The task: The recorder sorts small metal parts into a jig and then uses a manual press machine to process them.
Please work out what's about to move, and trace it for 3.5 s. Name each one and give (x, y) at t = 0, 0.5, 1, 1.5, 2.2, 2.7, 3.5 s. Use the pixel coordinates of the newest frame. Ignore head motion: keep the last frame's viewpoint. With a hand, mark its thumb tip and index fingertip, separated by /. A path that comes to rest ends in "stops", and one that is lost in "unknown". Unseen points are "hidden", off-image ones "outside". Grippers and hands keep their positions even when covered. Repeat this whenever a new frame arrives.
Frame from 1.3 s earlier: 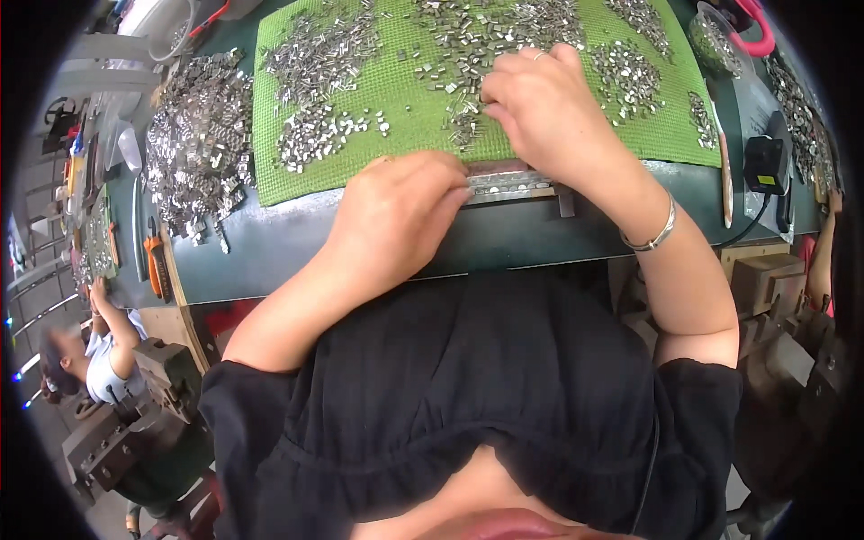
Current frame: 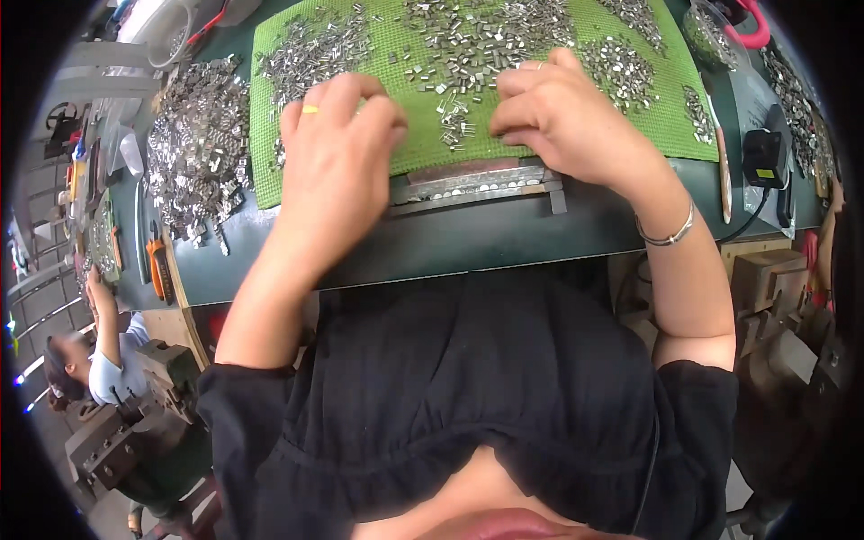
long steel jig: (470, 188) (470, 188) (470, 188) (472, 185) (466, 182) (514, 174) (773, 310)
left hand: (391, 134)/(395, 124) (410, 133)/(407, 125) (453, 183)/(447, 179) (452, 190)/(457, 187) (396, 212)/(371, 176) (425, 187)/(415, 160) (749, 340)/(779, 269)
right hand: (511, 135)/(510, 132) (484, 179)/(490, 180) (494, 213)/(488, 192) (499, 229)/(492, 173) (555, 211)/(556, 135) (573, 237)/(588, 187) (740, 338)/(751, 351)

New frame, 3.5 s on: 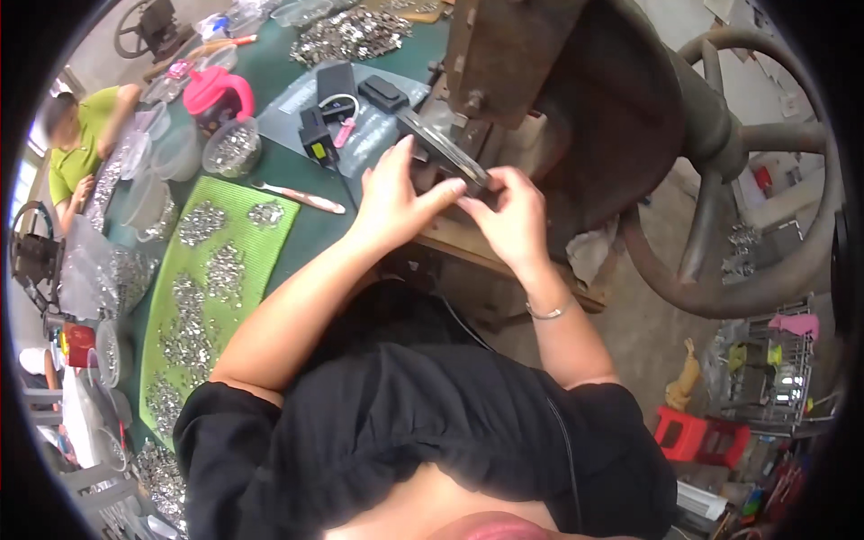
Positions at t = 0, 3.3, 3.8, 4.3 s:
long steel jig: (443, 151) (412, 207) (264, 393) (251, 384)
left hand: (461, 192)/(410, 134) (392, 230)/(382, 207) (268, 418)/(234, 413) (226, 400)/(217, 390)
right hand: (462, 200)/(486, 182) (423, 221)/(384, 233) (281, 389)/(264, 383) (263, 356)/(241, 348)

